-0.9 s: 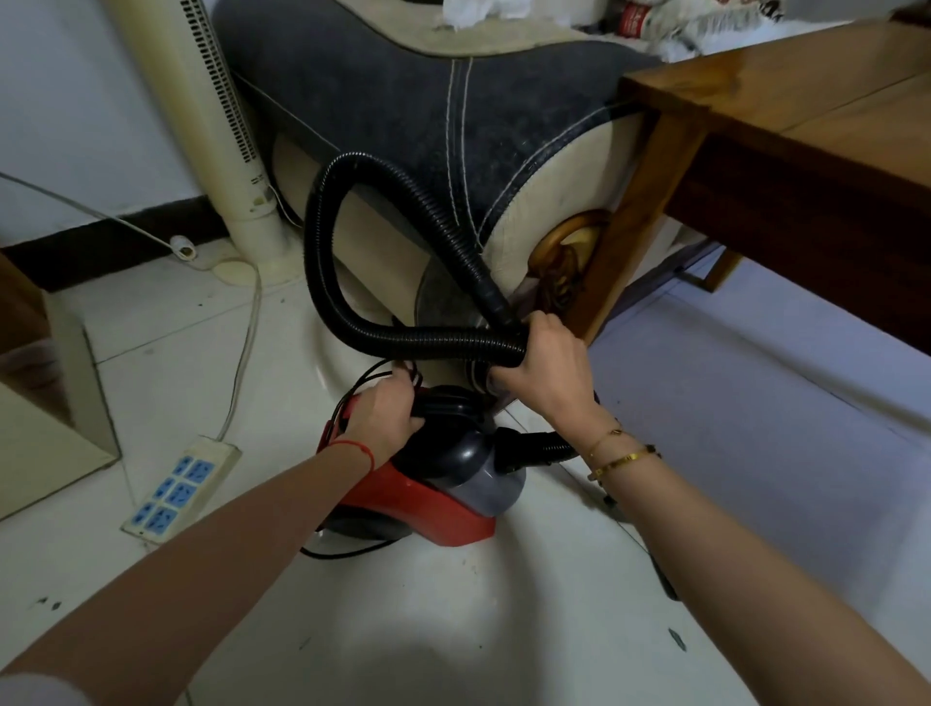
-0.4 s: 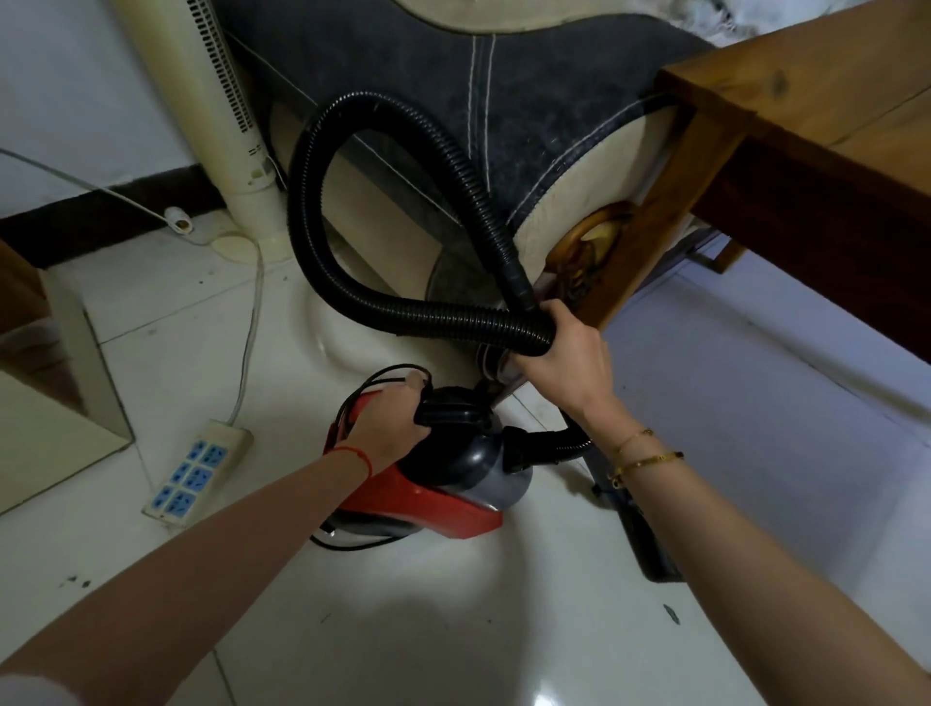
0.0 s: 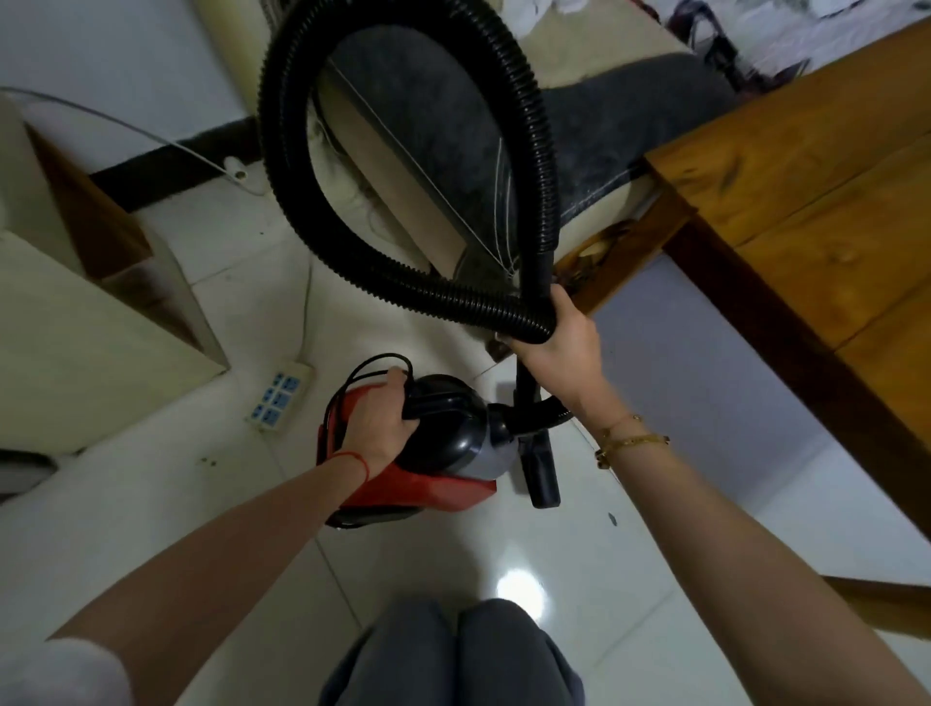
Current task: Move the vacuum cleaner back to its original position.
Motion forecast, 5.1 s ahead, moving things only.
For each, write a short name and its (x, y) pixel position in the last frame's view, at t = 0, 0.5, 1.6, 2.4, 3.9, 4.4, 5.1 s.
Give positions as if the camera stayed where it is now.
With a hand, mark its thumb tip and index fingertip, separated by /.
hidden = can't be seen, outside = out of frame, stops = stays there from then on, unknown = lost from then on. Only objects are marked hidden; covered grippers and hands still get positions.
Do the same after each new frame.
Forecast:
left hand: (413, 414)/(406, 388) (78, 554)/(26, 419) unknown

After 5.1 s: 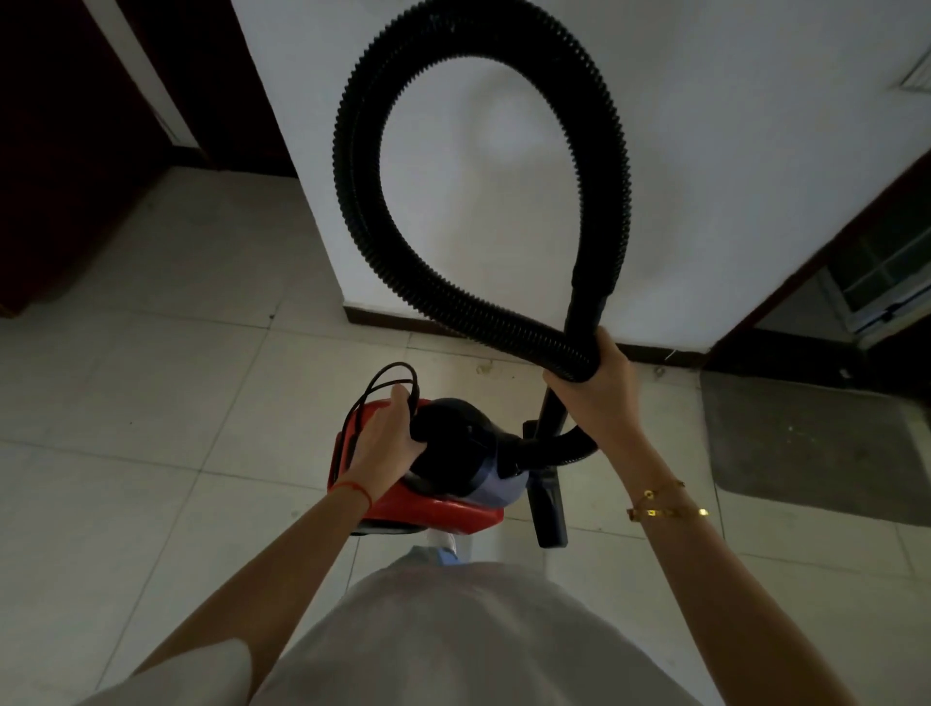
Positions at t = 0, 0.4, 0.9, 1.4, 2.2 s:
red and black vacuum cleaner with hose: (439, 461) (428, 339) (446, 282) (454, 307) (457, 334)
left hand: (422, 437)/(410, 401) (413, 333)/(408, 308) (432, 292)/(425, 272) (441, 320)/(440, 301) (444, 344)/(444, 330)
right hand: (545, 369)/(566, 342) (517, 262)/(536, 243) (502, 225)/(517, 214) (497, 277)/(507, 266) (492, 310)/(504, 300)

